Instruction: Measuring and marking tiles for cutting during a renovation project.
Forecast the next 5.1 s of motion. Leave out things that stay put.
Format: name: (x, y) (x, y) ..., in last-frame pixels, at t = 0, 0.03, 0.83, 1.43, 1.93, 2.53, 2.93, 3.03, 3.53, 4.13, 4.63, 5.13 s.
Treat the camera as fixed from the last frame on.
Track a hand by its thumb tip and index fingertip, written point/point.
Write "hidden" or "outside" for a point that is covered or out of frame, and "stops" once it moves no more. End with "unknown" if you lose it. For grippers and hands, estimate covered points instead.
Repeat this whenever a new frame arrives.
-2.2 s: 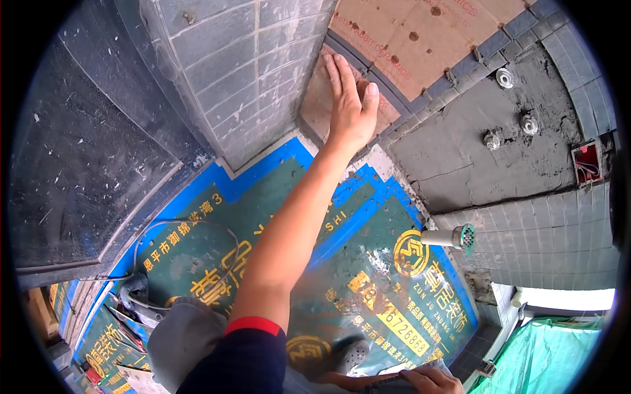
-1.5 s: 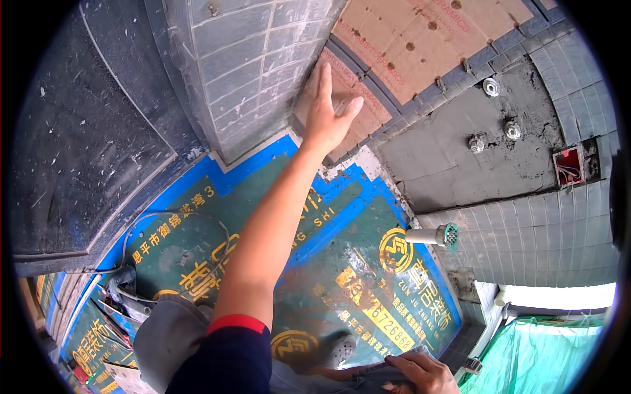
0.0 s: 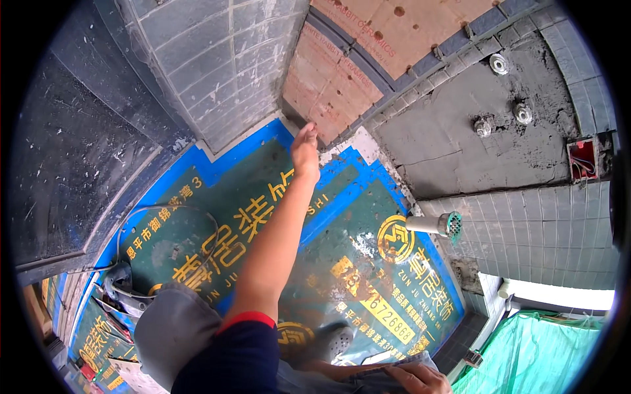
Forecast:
left hand: (312, 132)/(310, 124) (311, 134)/(310, 125) (360, 142)/(350, 107) (315, 98)/(296, 101) (339, 65)/(307, 60) (271, 100)/(273, 90) (156, 258)/(156, 255) (168, 331)/(168, 326) outside outside outside outside

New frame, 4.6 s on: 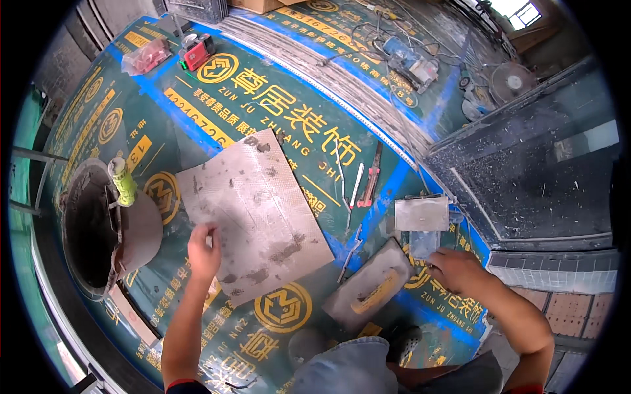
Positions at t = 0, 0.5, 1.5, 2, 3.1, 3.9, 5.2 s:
brown cardboard box: (261, 5) (261, 5) (261, 5) (261, 5) outside outside outside
left hand: (214, 232)/(214, 228) (192, 259)/(190, 256) (244, 168)/(222, 151) (248, 184)/(224, 168) outside (239, 14)/(235, 15) outside/(237, 7)
right hand: (430, 275)/(432, 265) (409, 274)/(412, 267) (348, 101)/(362, 86) (337, 93)/(355, 78) (332, 110)/(351, 96) (331, 115)/(350, 99) (335, 114)/(355, 99)

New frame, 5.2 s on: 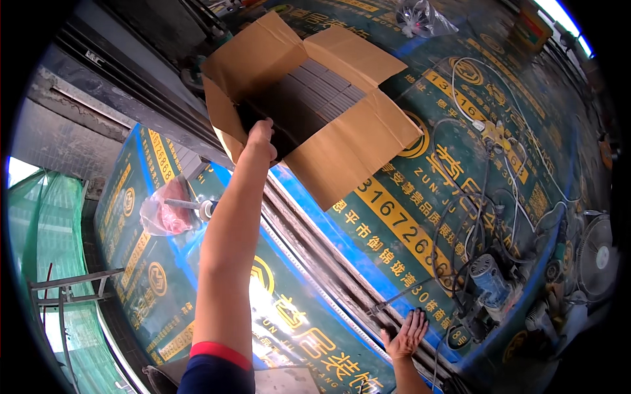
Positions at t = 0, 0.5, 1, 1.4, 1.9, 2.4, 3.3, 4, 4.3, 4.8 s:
stack of paper-backed gray tile sheets: hidden hidden hidden hidden (263, 121) (290, 86) outside hidden hidden outside
left hand: (269, 117)/(268, 124) (261, 119)/(260, 130) (298, 134)/(272, 130) (286, 130)/(279, 128) (283, 121)/(278, 125) (280, 77)/(277, 77) outside unknown
right hand: (382, 330)/(411, 313) (382, 330)/(411, 312) (383, 329)/(411, 312) (380, 330)/(408, 312) (378, 331)/(406, 313) (376, 326)/(403, 310) (377, 311)/(406, 290) outside outside outside

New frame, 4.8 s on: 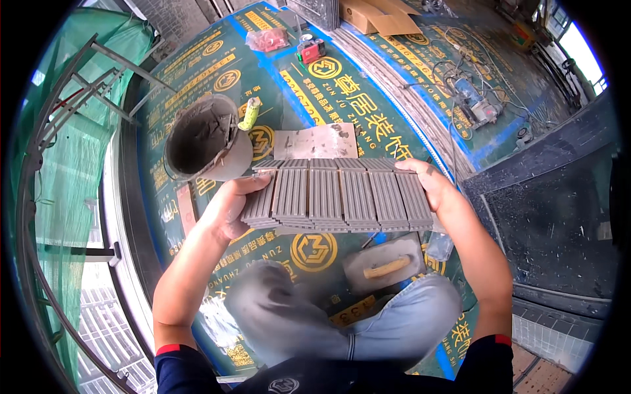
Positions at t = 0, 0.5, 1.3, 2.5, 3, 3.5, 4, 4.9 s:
stack of paper-backed gray tile sheets: (337, 195) (307, 194) (311, 186) (295, 185) (295, 185) (295, 185) (307, 188) (312, 187)
gray ribbed tile sheet: hidden hidden hidden (281, 220) (208, 234) (214, 232) stops
left hand: (264, 177)/(281, 176) (269, 199)/(273, 191) (296, 212)/(290, 206) (270, 250)/(265, 241) (190, 259)/(185, 252) (239, 236)/(235, 229) (296, 215)/(280, 212) (295, 210)/(284, 210)
right hand: (398, 164)/(385, 175) (357, 168)/(361, 159) (364, 192)/(364, 185) (303, 226)/(305, 215) (230, 239)/(234, 236) (360, 184)/(368, 178) (355, 208)/(372, 203) (353, 203)/(365, 206)

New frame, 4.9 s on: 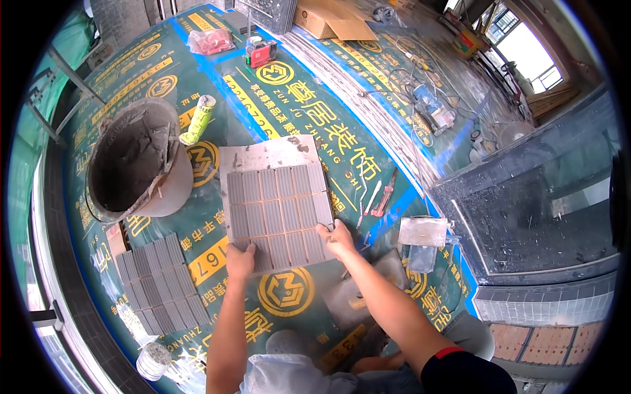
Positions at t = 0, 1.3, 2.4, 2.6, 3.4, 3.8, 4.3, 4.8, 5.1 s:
stack of paper-backed gray tile sheets: (281, 217) (294, 239) (286, 197) (291, 202) (294, 213) (289, 220) (283, 220) (291, 221) (280, 219)
left hand: (252, 245)/(237, 245) (222, 221)/(234, 229) (228, 227)/(226, 229) (242, 237)/(227, 231) (250, 229)/(234, 228) (265, 266)/(259, 266) (298, 278)/(305, 280) (256, 258)/(229, 245) (262, 266)/(231, 252)
right hand: (318, 227)/(330, 228) (342, 239)/(338, 250) (337, 186)/(346, 184) (335, 213)/(340, 210) (324, 213)/(324, 209) (310, 196)/(314, 191) (308, 189)/(311, 176) (320, 233)/(338, 217) (314, 217)/(330, 201)

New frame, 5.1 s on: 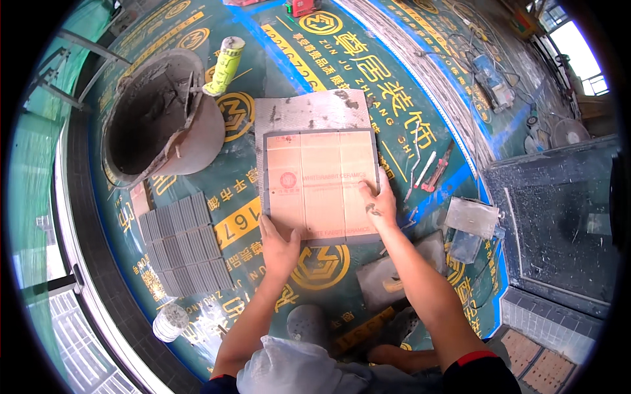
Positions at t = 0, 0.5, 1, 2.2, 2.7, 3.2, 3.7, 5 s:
left hand: (296, 232)/(262, 214) (284, 221)/(263, 210) (273, 214)/(261, 204) (325, 249)/(322, 213) (333, 190)/(328, 169) (352, 158)/(336, 124) (356, 162)/(340, 127) (306, 163)/(285, 144)
right hand: (359, 183)/(378, 167) (367, 192)/(374, 186) (362, 189)/(376, 177) (351, 241)/(366, 205) (355, 243)/(357, 206) (352, 244)/(358, 208) (356, 247)/(377, 212) (365, 247)/(385, 233)

